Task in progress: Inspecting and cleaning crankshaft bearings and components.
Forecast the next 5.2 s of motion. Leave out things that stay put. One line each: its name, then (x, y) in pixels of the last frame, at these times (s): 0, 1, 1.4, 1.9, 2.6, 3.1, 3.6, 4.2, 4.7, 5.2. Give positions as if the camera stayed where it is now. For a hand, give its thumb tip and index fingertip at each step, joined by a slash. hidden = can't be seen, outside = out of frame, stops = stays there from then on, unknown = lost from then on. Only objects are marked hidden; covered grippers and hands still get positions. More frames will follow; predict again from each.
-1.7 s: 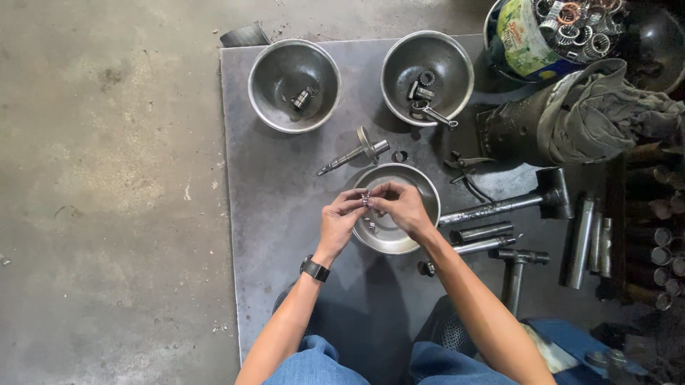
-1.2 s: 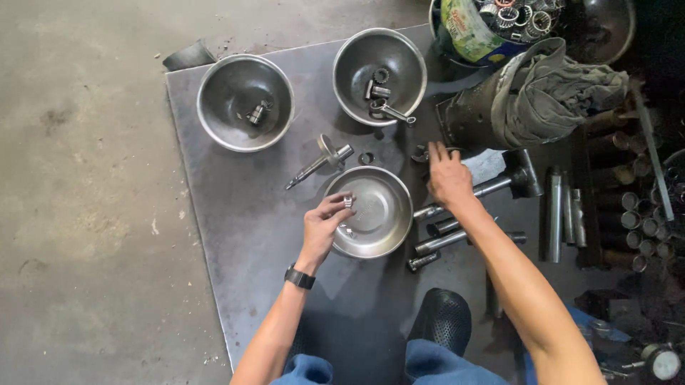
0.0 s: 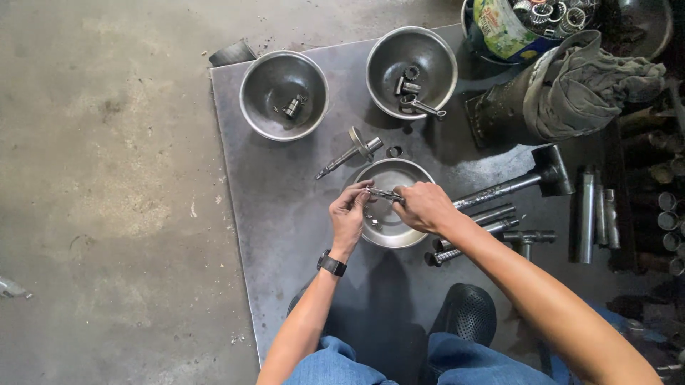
small needle roller bearing cage: (366, 190) (365, 186) (363, 185) (362, 187) (351, 191) (347, 186) (355, 194) (362, 197) (349, 195) (350, 194)
metal pliers: (390, 196) (386, 196) (384, 197) (384, 196) (441, 161) (439, 154) stops
left hand: (367, 192)/(371, 189) (366, 187)/(368, 190) (365, 186)/(367, 191) (363, 185)/(364, 190) (351, 191)/(352, 202) (344, 190)/(351, 188) (354, 202)/(357, 193) (360, 207)/(364, 198) (347, 200)/(350, 194) (348, 199)/(351, 193)
right hand: (394, 205)/(397, 195) (390, 205)/(400, 200) (390, 207)/(401, 203) (388, 204)/(399, 198) (441, 170)/(448, 151) (373, 221)/(376, 213) (375, 195)/(372, 191) (371, 198)/(374, 200) (375, 225)/(381, 220) (372, 220)/(376, 214)

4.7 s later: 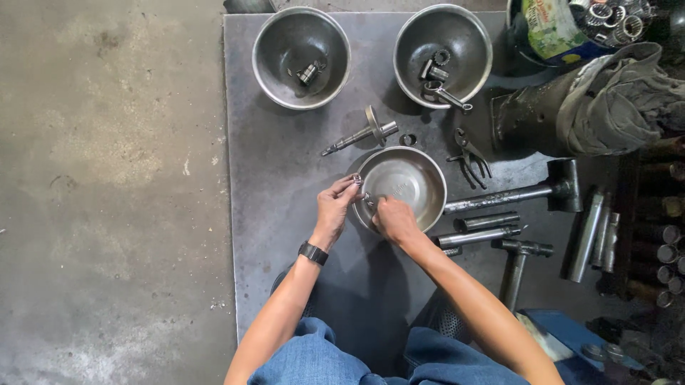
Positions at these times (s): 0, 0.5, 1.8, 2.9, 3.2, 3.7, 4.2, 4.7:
left hand: (354, 185)/(358, 178) (355, 184)/(360, 178) (359, 187)/(362, 178) (353, 187)/(356, 179) (353, 189)/(356, 181) (362, 192)/(365, 183) stops
right hand: (378, 213)/(384, 209) (376, 209)/(381, 203) (380, 208)/(386, 201) (367, 205)/(370, 198) (373, 195)/(377, 191) (371, 187)/(369, 181) (377, 186)/(376, 182) (380, 182)/(384, 172)

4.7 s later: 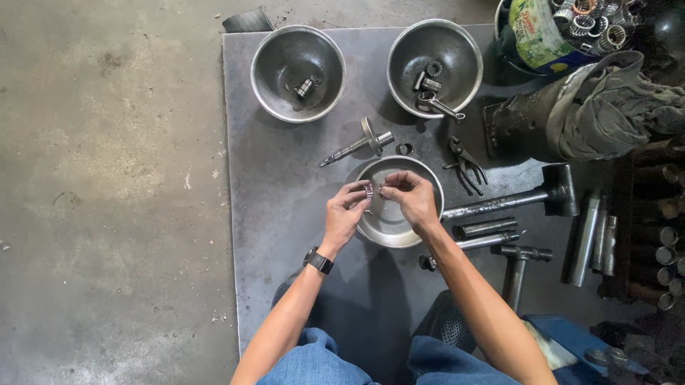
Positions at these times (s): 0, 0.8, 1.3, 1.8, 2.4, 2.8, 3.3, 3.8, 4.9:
small needle roller bearing cage: (368, 190) (372, 192) (372, 189) (373, 190) (372, 188) (371, 186) (369, 186) (366, 184) (356, 181)
metal pliers: (463, 161) (459, 161) (424, 206) (398, 202) (394, 202) (393, 200) (390, 200) (388, 199) (469, 164)
left hand: (369, 201)/(371, 190) (372, 203)/(377, 194) (367, 190)/(374, 189) (372, 191)/(376, 188) (371, 189)/(374, 189) (370, 186)/(372, 188) (370, 185)/(369, 189) (368, 183)/(366, 188) (354, 185)/(357, 180)
right hand: (384, 190)/(387, 180) (451, 173)/(472, 144) (412, 214)/(422, 231) (398, 208)/(406, 202) (396, 209)/(402, 207) (392, 208)/(402, 202) (391, 207)/(402, 202) (389, 206)/(402, 204) (372, 213)/(376, 205)

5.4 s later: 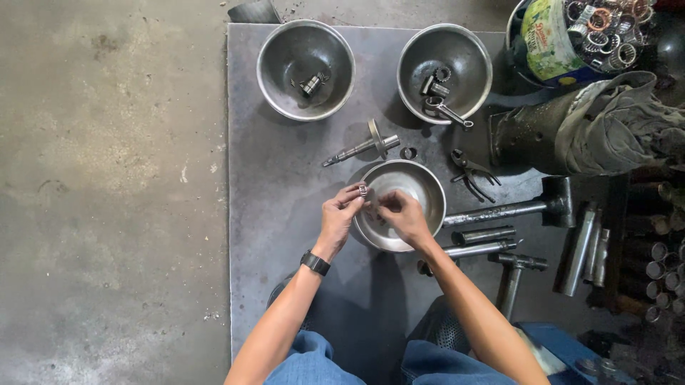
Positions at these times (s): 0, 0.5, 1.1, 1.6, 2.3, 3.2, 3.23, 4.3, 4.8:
small needle roller bearing cage: (363, 190) (371, 193) (374, 195) (373, 196) (358, 189) (366, 195) (364, 195) (372, 199) (374, 199)
left hand: (361, 198)/(366, 189) (370, 203)/(373, 193) (371, 207)/(377, 198) (371, 207)/(376, 197) (357, 199)/(359, 190) (364, 205)/(368, 196) (363, 203)/(366, 194) (372, 209)/(376, 200) (372, 208)/(378, 200)
right hand: (379, 209)/(380, 202) (379, 198)/(378, 199) (379, 201)/(380, 203) (379, 201)/(378, 200) (374, 221)/(380, 214) (378, 192)/(375, 191) (378, 194)/(378, 192) (377, 202)/(379, 195) (456, 189)/(474, 162)

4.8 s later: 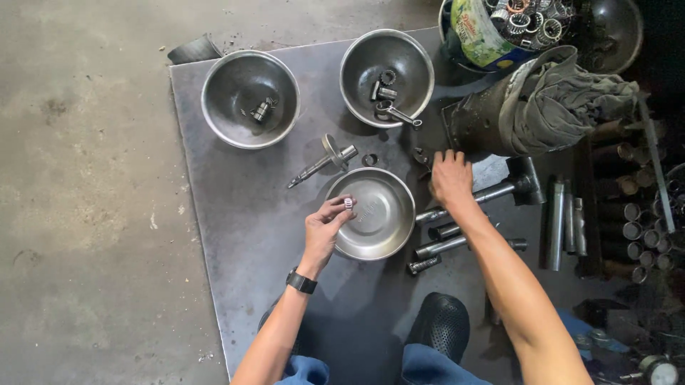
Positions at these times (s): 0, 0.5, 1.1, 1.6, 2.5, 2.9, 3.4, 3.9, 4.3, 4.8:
small needle roller bearing cage: (349, 203) (347, 196) (345, 197) (342, 196) (336, 193) (343, 198) (356, 198) (359, 204) (366, 182) (362, 147)
metal pliers: (427, 165) (395, 203) (364, 205) (362, 205) (375, 199) (434, 173) stops
left hand: (349, 212)/(353, 203) (342, 200)/(349, 197) (342, 200)/(347, 197) (340, 198)/(343, 201) (334, 195)/(338, 193) (346, 201)/(347, 209) (355, 205)/(360, 199) (360, 210)/(356, 199) (354, 201)/(351, 191) (333, 190)/(330, 180)
right hand: (430, 180)/(440, 151) (394, 208)/(404, 211) (369, 214)/(378, 203) (367, 213)/(379, 206) (376, 206)/(381, 198) (436, 186)/(446, 171) (407, 194)/(408, 183) (379, 219)/(376, 186) (375, 196)/(368, 174) (372, 150)/(362, 137)

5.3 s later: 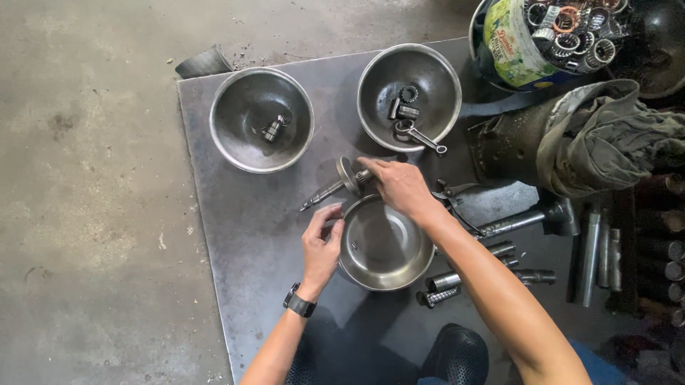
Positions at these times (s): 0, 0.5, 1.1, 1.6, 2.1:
small needle roller bearing cage: (363, 175) (352, 184) (352, 184) hidden hidden
steel connecting rod: (422, 138) (417, 134) (341, 202) (334, 192) (488, 213)
grey-green cloth rag: (608, 139) (608, 139) (593, 169) outside outside
left hand: (343, 220)/(341, 206) (359, 215)/(362, 201) (358, 228)/(370, 230) (366, 259)/(385, 257) (557, 304)/(557, 301)
right hand: (376, 182)/(361, 158) (430, 150)/(431, 146) (656, 196)/(663, 199) outside outside

